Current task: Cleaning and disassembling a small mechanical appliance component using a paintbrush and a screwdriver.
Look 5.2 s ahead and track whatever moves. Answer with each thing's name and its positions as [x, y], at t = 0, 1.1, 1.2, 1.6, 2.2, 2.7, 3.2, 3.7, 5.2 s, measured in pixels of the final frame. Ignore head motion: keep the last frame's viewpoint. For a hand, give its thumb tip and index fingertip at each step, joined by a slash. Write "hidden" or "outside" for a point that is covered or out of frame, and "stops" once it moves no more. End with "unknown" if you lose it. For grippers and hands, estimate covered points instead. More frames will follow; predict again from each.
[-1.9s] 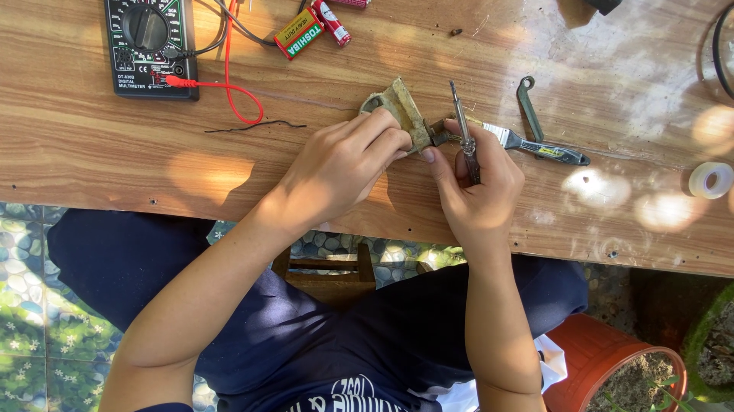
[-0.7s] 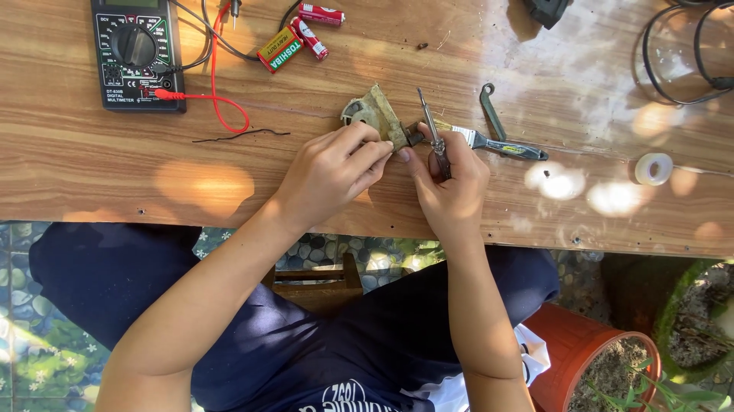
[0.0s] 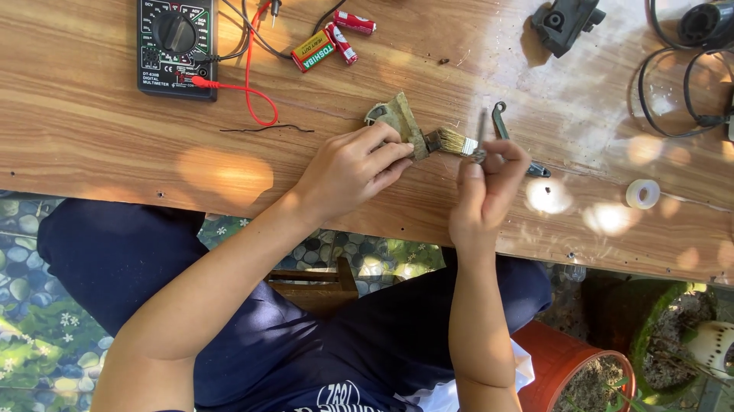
clear-handled tester screwdriver: [479, 149] [551, 153] [544, 169] [479, 197] [468, 189] [450, 171] [430, 173] [427, 159] [436, 166]
right hand: [474, 163]/[485, 143] [569, 179]/[576, 163] [562, 190]/[566, 172] [493, 207]/[496, 190] [473, 196]/[491, 186] [453, 180]/[473, 160] [437, 191]/[447, 175] [428, 158]/[450, 138] [434, 165]/[481, 170]

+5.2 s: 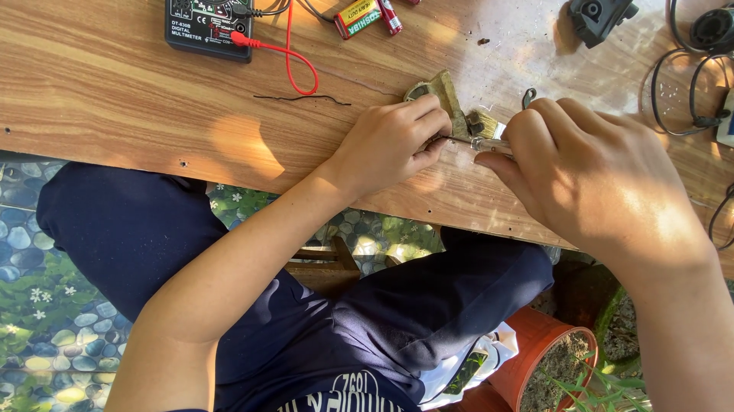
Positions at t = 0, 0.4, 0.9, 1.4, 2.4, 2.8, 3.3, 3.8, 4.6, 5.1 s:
beige plastic motor component: [439, 102] [441, 102] [441, 101] [439, 101] [443, 100] [449, 113] [446, 111] [442, 104] [415, 158] [411, 207]
clear-handled tester screwdriver: [491, 144] [485, 143] [489, 140] [515, 143] [515, 143] [510, 145] [540, 152] [588, 188] [471, 173] [511, 219]
short dark screw: hidden hidden hidden hidden hidden [453, 141] [453, 141] [453, 141] [475, 177] [488, 199]
left hand: [441, 140]/[437, 134] [436, 142]/[439, 133] [439, 138]/[439, 129] [436, 132]/[440, 133] [445, 133]/[447, 128] [453, 142]/[449, 95] [444, 147]/[448, 61] [434, 145]/[457, 34] [402, 198]/[422, 108] [398, 248]/[403, 152]
right hand: [487, 144]/[540, 150] [486, 151]/[524, 148] [501, 152]/[514, 137] [533, 157]/[543, 133] [536, 156]/[543, 135] [525, 155]/[535, 142] [563, 160]/[582, 145] [647, 158]/[624, 148] [463, 178]/[467, 158] [468, 215]/[493, 208]

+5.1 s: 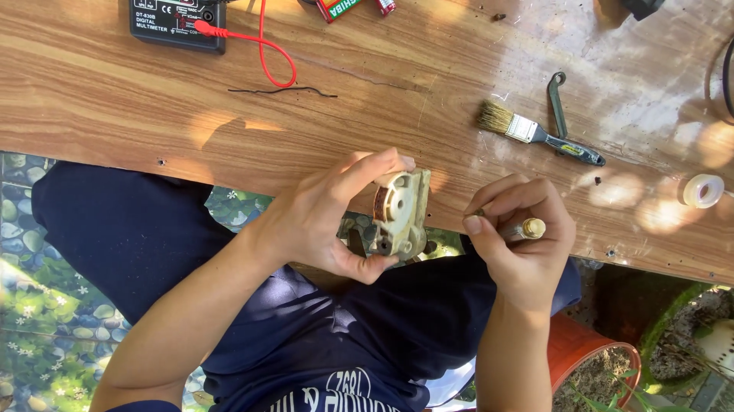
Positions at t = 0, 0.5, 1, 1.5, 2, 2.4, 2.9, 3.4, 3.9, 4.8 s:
beige plastic motor component: [400, 213] [404, 238] [404, 269] [410, 273] [413, 266] [418, 268] [420, 264] [422, 265] [421, 259] [419, 241]
clear-handled tester screwdriver: [520, 230] [516, 255] [520, 361] [488, 374] [475, 359] [467, 355] [481, 334] [476, 333] [467, 333] [471, 305]
short dark screw: [478, 213] [470, 270] [460, 343] [437, 325] [438, 310] [444, 308] [450, 300] [451, 301] [450, 294] [447, 270]
left hand: [389, 254]/[387, 152] [398, 278]/[386, 201] [393, 317]/[365, 273] [411, 317]/[386, 256] [413, 309]/[393, 259] [411, 308]/[396, 264] [416, 304]/[403, 258] [417, 306]/[401, 259] [415, 296]/[402, 251] [416, 282]/[403, 226]
right hand: [470, 223]/[498, 216] [470, 246]/[473, 242] [438, 349]/[464, 337] [426, 323]/[446, 320] [432, 310]/[444, 305] [436, 303]/[447, 305] [436, 305]/[452, 297] [433, 305]/[446, 300] [430, 297]/[447, 294] [432, 277]/[443, 272]

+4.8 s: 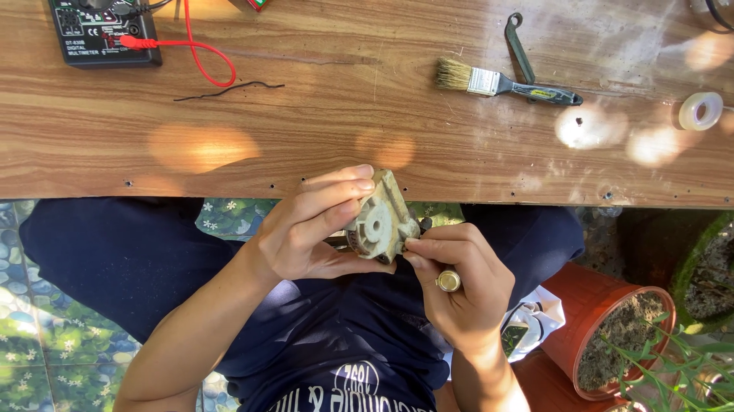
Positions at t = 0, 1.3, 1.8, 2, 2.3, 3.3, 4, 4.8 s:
beige plastic motor component: [382, 220] [369, 165] [370, 164] [369, 162] [370, 161] stops
clear-handled tester screwdriver: [448, 278] [422, 236] [420, 234] [420, 233] [426, 229] [436, 209] [526, 198] [479, 168]
short dark screw: [405, 244] [393, 194] [393, 193] [393, 192] [394, 189] [395, 188] [389, 189] [389, 183]
left hand: [392, 262]/[354, 206] [385, 208]/[347, 147] [386, 208]/[347, 144] [386, 206]/[346, 144] [387, 209]/[344, 140] [381, 207]/[347, 132] [377, 211]/[349, 133] [381, 206]/[349, 124]
right hand: [407, 256]/[415, 248] [394, 202]/[400, 191] [393, 198]/[401, 192] [391, 198]/[400, 190] [393, 198]/[402, 189] [398, 197]/[404, 182] [614, 228]/[561, 183] [526, 159]/[511, 158]

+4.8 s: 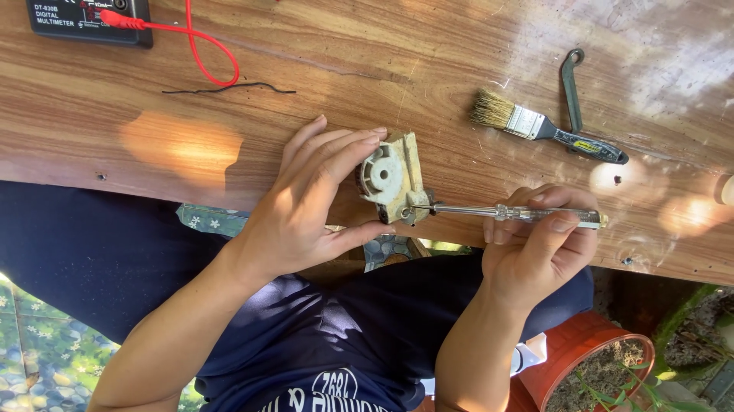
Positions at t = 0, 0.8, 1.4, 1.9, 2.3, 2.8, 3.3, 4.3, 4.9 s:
clear-handled tester screwdriver: [510, 213] [514, 210] [515, 224] [511, 247] [507, 264] [515, 258] [510, 269] [501, 268] [502, 268]
left hand: [392, 231]/[373, 142] [394, 230]/[365, 137] [392, 231]/[364, 138] [393, 234]/[374, 154] [390, 234]/[374, 155] [391, 235]/[378, 159] stops
right hand: [569, 218]/[547, 208] [575, 208]/[545, 201] [576, 229]/[553, 215] [556, 278]/[553, 250] [516, 286]/[540, 266] [504, 274]/[554, 259] [523, 300]/[555, 287] [539, 321]/[535, 290] [571, 330]/[544, 282]

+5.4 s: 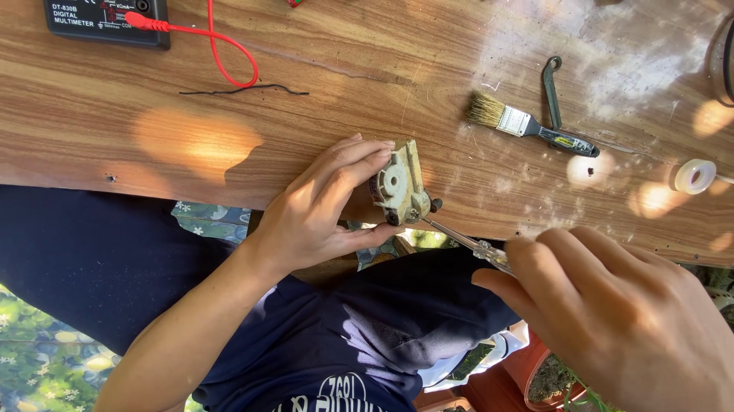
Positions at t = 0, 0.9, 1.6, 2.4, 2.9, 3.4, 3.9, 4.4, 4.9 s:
beige plastic motor component: [400, 183] [400, 183] [397, 177] [391, 160] [384, 157] [382, 149] [382, 154] [390, 157] [394, 158]
clear-handled tester screwdriver: [492, 254] [495, 246] [533, 210] [472, 171] [468, 163] stops
short dark screw: [414, 213] [414, 213] [455, 120] [455, 120] [498, 27] [501, 17] [505, 5] stops
small rusty screw: hidden hidden hidden outside outside outside [428, 193] [407, 192] [407, 196]
left hand: [393, 227]/[384, 154] [397, 226]/[386, 154] [396, 219]/[382, 147] [403, 203]/[373, 113] [378, 183]/[369, 151] [316, 234]/[319, 225] [392, 193]/[344, 89] [395, 200]/[362, 108] [394, 201]/[366, 118]
right hand: [496, 285]/[531, 272] [514, 283]/[532, 265] [544, 224]/[566, 215] [473, 145]/[473, 131] [500, 34]/[502, 30] outside [440, 199]/[441, 190] [410, 201]/[416, 192] [410, 205]/[415, 195]

